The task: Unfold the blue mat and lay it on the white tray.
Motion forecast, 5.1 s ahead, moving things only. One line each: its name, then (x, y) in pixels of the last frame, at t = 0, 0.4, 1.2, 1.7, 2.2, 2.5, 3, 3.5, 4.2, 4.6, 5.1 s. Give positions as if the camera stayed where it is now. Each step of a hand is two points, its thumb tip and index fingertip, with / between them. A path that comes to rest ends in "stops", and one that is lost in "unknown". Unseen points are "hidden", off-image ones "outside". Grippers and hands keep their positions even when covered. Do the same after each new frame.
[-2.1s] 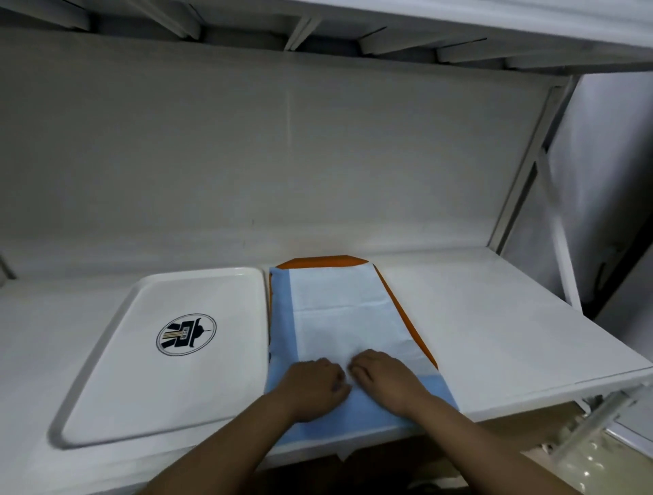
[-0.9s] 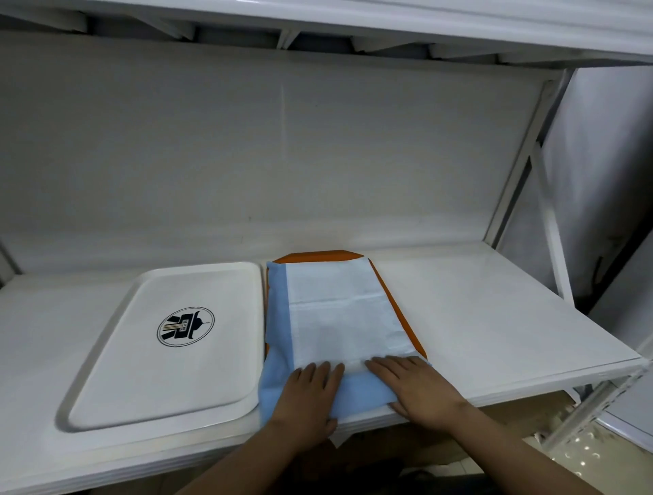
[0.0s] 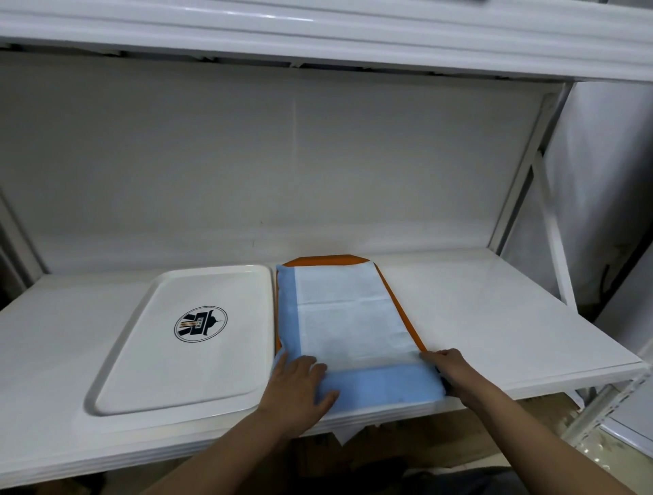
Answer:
blue and white mat: (347, 330) (347, 327) (345, 319) (343, 318) (341, 316) (343, 315) (346, 327) (344, 331) (342, 325) (342, 313) (338, 314)
left hand: (342, 382)/(324, 383) (347, 374)/(343, 346) (359, 350)/(360, 343) (352, 348)/(354, 341) (383, 343)/(377, 304) (322, 388)/(331, 363) (275, 412)/(293, 391) (280, 384)/(265, 369) (298, 372)/(303, 355) (288, 348)/(298, 342) (327, 382)/(340, 362)
right hand: (417, 354)/(423, 363) (405, 350)/(398, 347) (423, 324)/(408, 321) (411, 333)/(411, 316) (409, 330)/(405, 328) (414, 332)/(407, 328) (424, 366)/(417, 358) (422, 361)/(423, 351) (416, 363)/(407, 351) (416, 346)/(411, 339) (412, 343)/(415, 340)

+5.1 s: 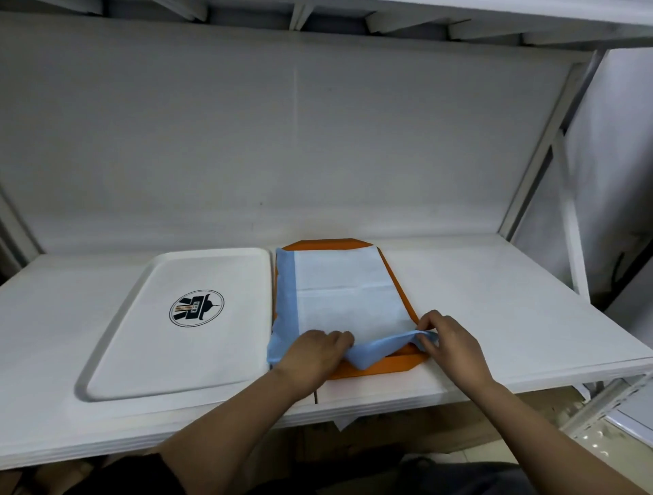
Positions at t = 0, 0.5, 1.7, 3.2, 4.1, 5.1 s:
left hand: (326, 372)/(339, 352) (334, 365)/(343, 351) (297, 371)/(280, 346) (271, 375)/(290, 359) (301, 384)/(308, 350) (334, 306)/(321, 282)
right hand: (416, 334)/(420, 330) (432, 360)/(406, 343) (416, 360)/(410, 341) (426, 368)/(414, 346) (438, 390)/(418, 360) (350, 296)/(356, 279)

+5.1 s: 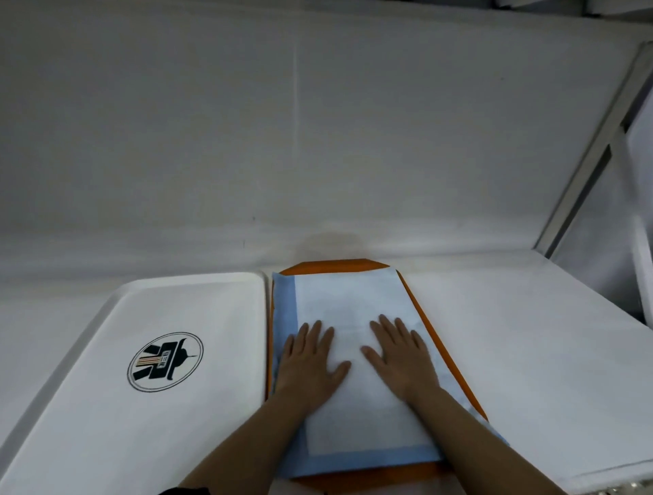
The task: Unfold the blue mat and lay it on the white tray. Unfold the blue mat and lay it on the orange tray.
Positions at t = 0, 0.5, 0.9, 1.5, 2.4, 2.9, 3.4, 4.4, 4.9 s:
left hand: (347, 357)/(329, 321) (332, 317)/(313, 290) (341, 318)/(331, 290) (318, 304)/(297, 281) (255, 333)/(258, 334) (222, 305)/(228, 313) unknown
right hand: (370, 348)/(374, 315) (376, 310)/(378, 298) (339, 303)/(340, 284) (355, 296)/(378, 279) (328, 325)/(335, 320) (307, 294)/(306, 296) unknown

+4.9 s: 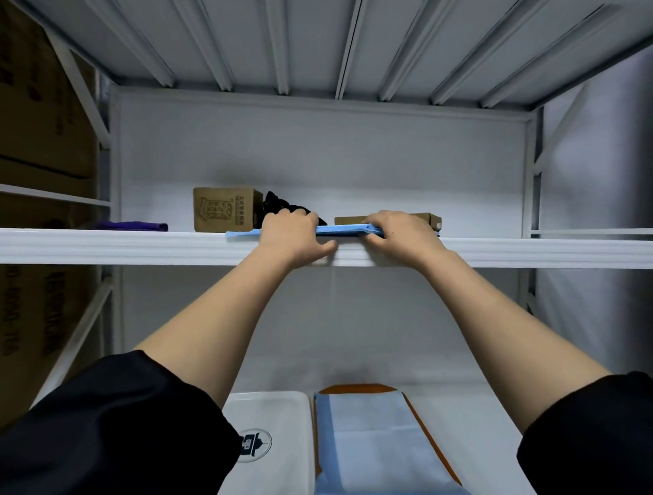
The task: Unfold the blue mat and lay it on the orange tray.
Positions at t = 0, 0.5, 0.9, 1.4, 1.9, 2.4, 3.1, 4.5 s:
blue mat: (335, 231) (324, 246) (311, 264) (287, 334) (275, 398) (279, 423) (287, 426) (231, 446)
left hand: (333, 237)/(312, 224) (303, 268)/(317, 244) (290, 291)/(324, 266) (278, 363)/(311, 343) (259, 419)/(287, 397) (258, 458)/(291, 420) (237, 461)/(248, 430) (177, 464)/(151, 436)
right hand: (367, 228)/(369, 230) (361, 247)/(359, 241) (403, 271)/(423, 254) (359, 335)/(364, 324) (331, 382)/(329, 374) (326, 413)/(325, 398) (322, 420)/(323, 408) (282, 449)/(294, 421)

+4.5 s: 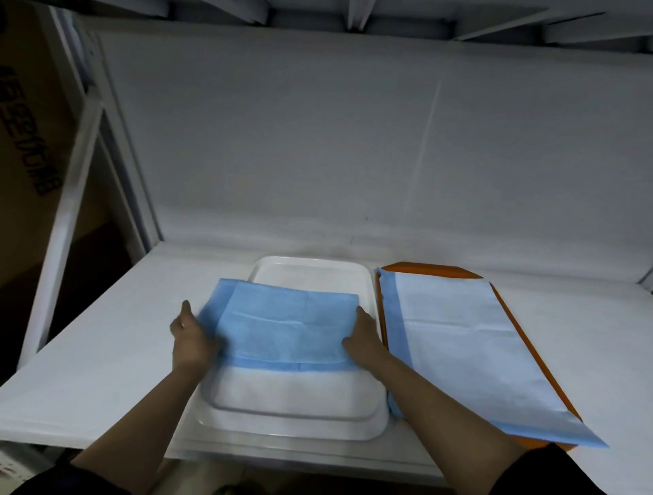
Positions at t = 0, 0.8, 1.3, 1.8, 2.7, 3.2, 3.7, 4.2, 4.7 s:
blue mat: (283, 326) (287, 328) (322, 324) (357, 331) (351, 330) (353, 333) (354, 333) (356, 336) (388, 339)
left hand: (222, 338)/(188, 305) (246, 304)/(248, 313) (406, 262)/(406, 253) (388, 304)/(389, 297) (389, 335)/(380, 337) (409, 303)/(402, 310) (373, 311)/(367, 328) (403, 312)/(404, 321) (508, 314)/(498, 282)
right hand: (345, 340)/(358, 308) (318, 348)/(330, 324) (418, 245)/(393, 264) (496, 315)/(491, 298) (464, 345)/(470, 330) (398, 350)/(412, 310) (402, 341)/(405, 325) (396, 347)/(409, 315) (559, 286)/(547, 294)

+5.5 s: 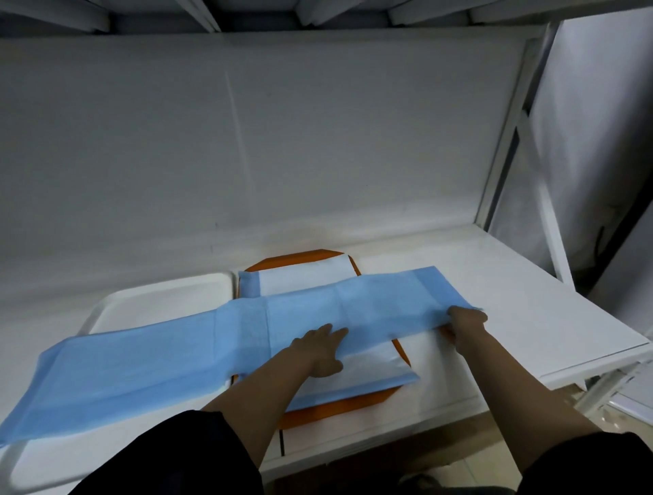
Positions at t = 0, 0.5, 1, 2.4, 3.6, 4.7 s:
blue mat: (250, 339) (243, 343) (242, 341) (227, 348) (228, 314) (234, 313)
left hand: (341, 363)/(344, 325) (273, 362)/(273, 322) (221, 377)/(217, 339) (180, 394)/(175, 357) (135, 270)/(142, 259) (201, 385)/(205, 337)
right hand: (445, 311)/(460, 309) (337, 309)/(345, 285) (269, 371)/(274, 335) (319, 386)/(307, 366) (301, 239)/(298, 240) (261, 380)/(271, 328)

